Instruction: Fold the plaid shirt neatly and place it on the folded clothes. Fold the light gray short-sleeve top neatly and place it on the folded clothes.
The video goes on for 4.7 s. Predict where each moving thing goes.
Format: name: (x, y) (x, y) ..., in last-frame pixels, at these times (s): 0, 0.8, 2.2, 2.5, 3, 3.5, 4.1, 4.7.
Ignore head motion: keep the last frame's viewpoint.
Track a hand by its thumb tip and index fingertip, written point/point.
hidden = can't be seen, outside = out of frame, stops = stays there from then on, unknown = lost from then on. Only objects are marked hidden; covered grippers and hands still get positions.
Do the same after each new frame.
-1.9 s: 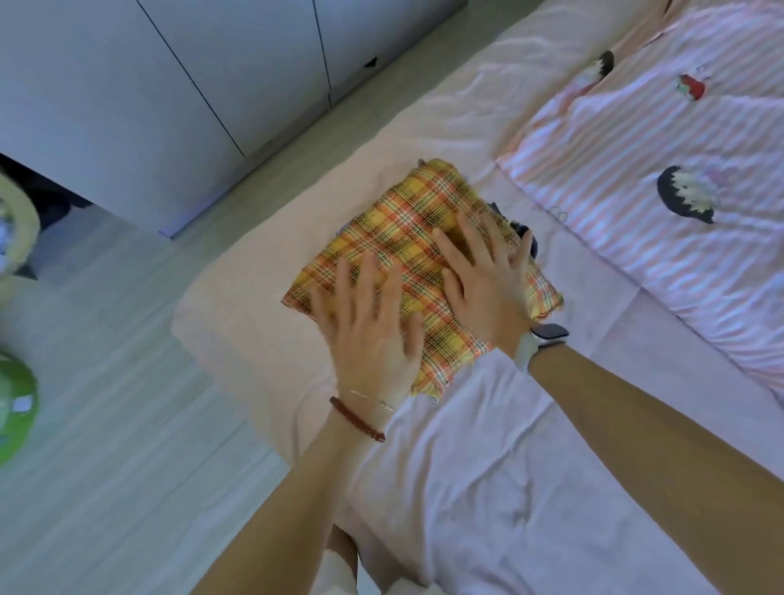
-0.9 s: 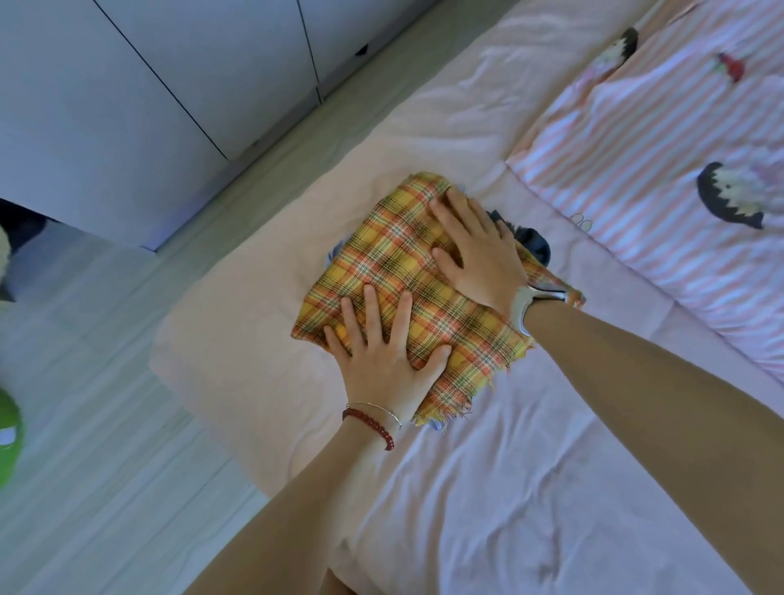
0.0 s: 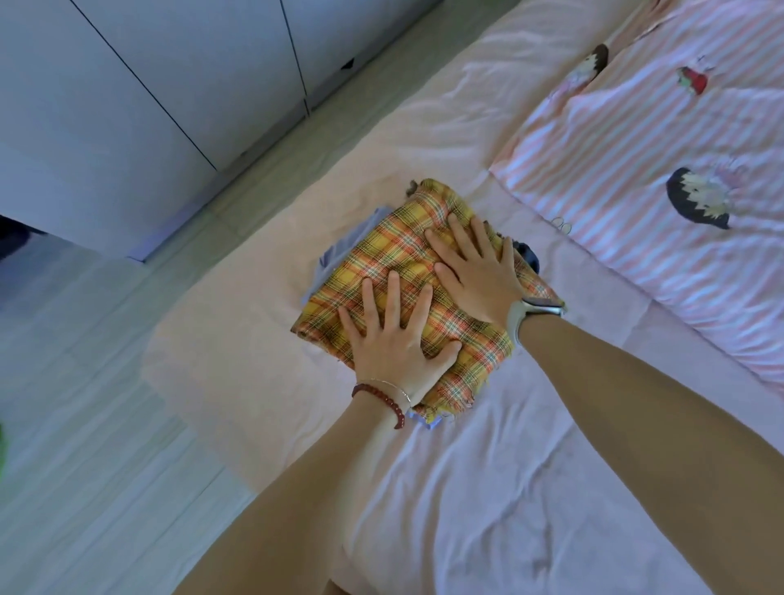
yellow plaid shirt: (419, 292) (524, 457) hidden hidden hidden hidden hidden hidden
left hand: (457, 338)/(425, 281) (710, 587)/(679, 501) outside outside outside outside outside outside
right hand: (437, 262)/(429, 227) outside outside outside outside outside outside outside

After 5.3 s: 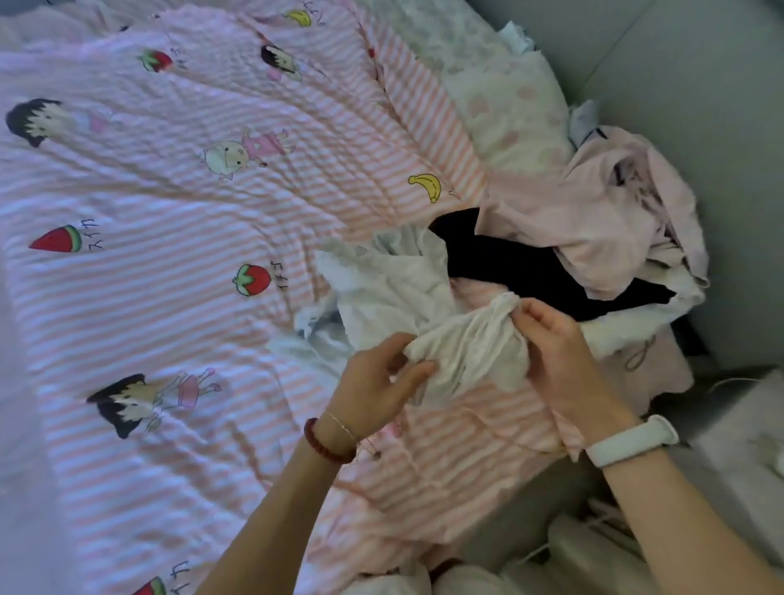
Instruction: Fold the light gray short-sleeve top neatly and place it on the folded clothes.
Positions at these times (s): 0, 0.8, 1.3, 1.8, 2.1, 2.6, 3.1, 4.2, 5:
light gray T-shirt with pink paw prints: (404, 313) (419, 358) (450, 380) (437, 372) (440, 371) (541, 392) outside outside outside
left hand: (440, 363)/(431, 359) (423, 431)/(404, 405) (390, 378)/(387, 375) (375, 441)/(372, 439) (398, 440)/(402, 455) (621, 365)/(629, 339) unknown
right hand: (507, 304)/(497, 313) (452, 421)/(458, 408) (559, 377)/(563, 360) (432, 475)/(428, 475) (439, 441)/(433, 441) (695, 407)/(673, 385) unknown

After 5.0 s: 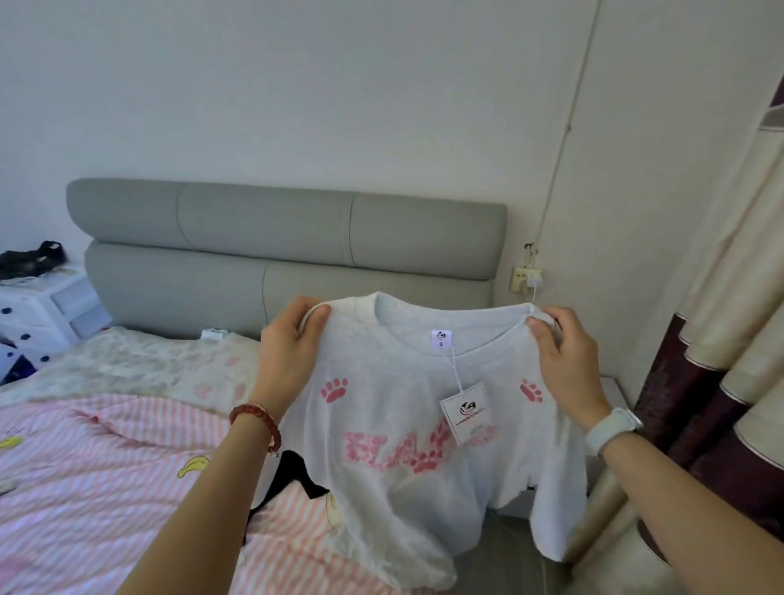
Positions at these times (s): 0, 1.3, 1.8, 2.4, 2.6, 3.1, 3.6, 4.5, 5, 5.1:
light gray T-shirt with pink paw prints: (423, 436) outside outside outside outside outside outside outside outside outside
left hand: (322, 304)/(328, 314) outside outside outside outside outside outside outside outside outside
right hand: (532, 319)/(532, 320) (604, 499)/(595, 486) (201, 461)/(204, 450) outside outside outside outside outside outside outside

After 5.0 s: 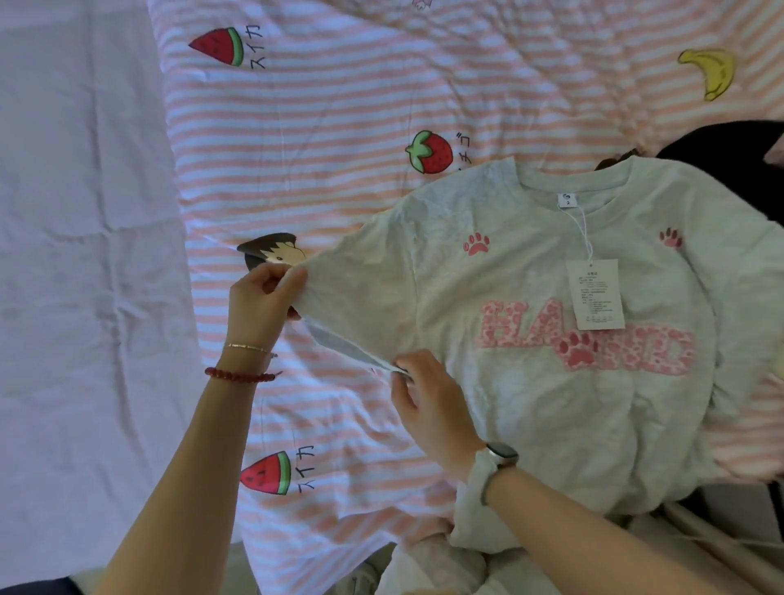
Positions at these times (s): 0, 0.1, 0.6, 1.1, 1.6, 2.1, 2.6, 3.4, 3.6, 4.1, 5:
light gray T-shirt with pink paw prints: (564, 350) (580, 350) (590, 357) (578, 352) (595, 350) (628, 347) (614, 339) (727, 326) (673, 321) (720, 325) (746, 328)
left hand: (301, 267)/(303, 274) (345, 249)/(347, 258) (501, 254)/(497, 234) (500, 380)/(505, 320) (608, 334)/(601, 289) (732, 282)/(740, 243) (706, 270)/(693, 266) outside outside outside outside
right hand: (399, 371)/(397, 369) (446, 361)/(441, 360) (571, 370)/(569, 358) (564, 383)/(558, 363) outside (761, 301)/(769, 302) (731, 323)/(725, 298) outside outside outside outside

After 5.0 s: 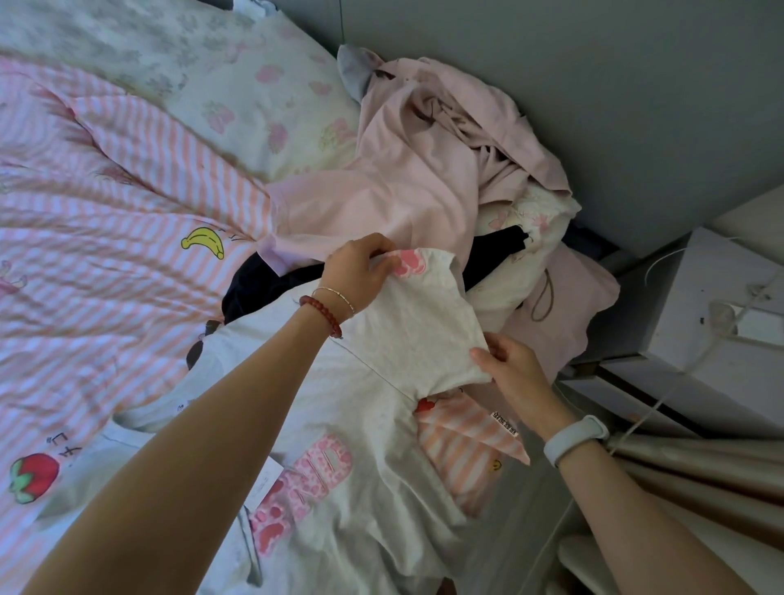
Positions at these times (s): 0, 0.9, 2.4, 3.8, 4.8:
light gray T-shirt with pink paw prints: (294, 454) (258, 531) (268, 502) (291, 530) (316, 585)
left hand: (393, 254)/(393, 251) (254, 405)/(248, 397) (283, 319)/(265, 309) (387, 532)/(371, 499) outside
right hand: (470, 347)/(467, 334) (344, 505)/(324, 471) (403, 419)/(402, 408) (453, 536)/(435, 502) outside

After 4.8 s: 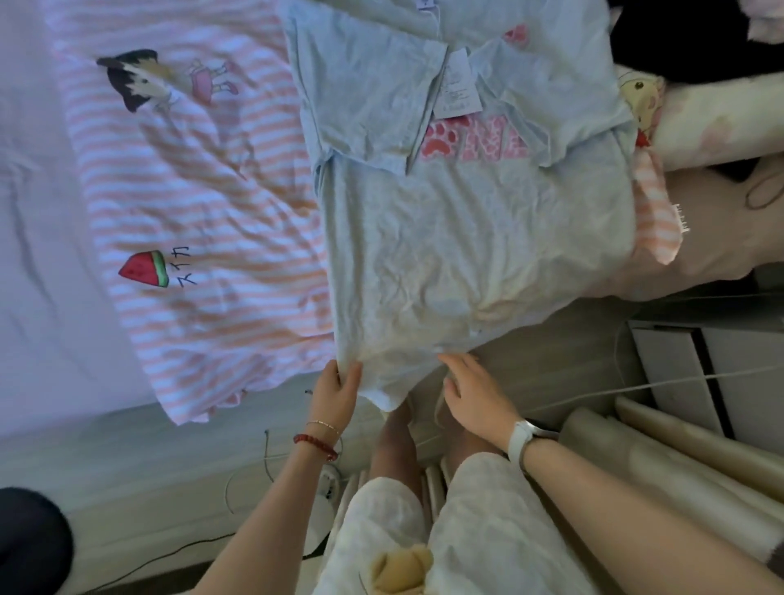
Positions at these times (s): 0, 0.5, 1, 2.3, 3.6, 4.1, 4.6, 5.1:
light gray T-shirt with pink paw prints: (466, 184) (459, 206) (465, 240) (462, 263) (504, 206) (504, 206) (501, 113) (457, 69)
left hand: (358, 361)/(358, 373) (349, 390)/(364, 394) (354, 412)/(358, 405) (309, 432)/(299, 420) (395, 400)/(395, 390) (375, 384)/(374, 381) (298, 122)/(294, 128) outside
right hand: (444, 375)/(435, 351) (417, 424)/(395, 386) (406, 446)/(404, 441) (507, 394)/(509, 408) (627, 376)/(632, 361) (639, 330)/(634, 317) (712, 77)/(693, 88) outside

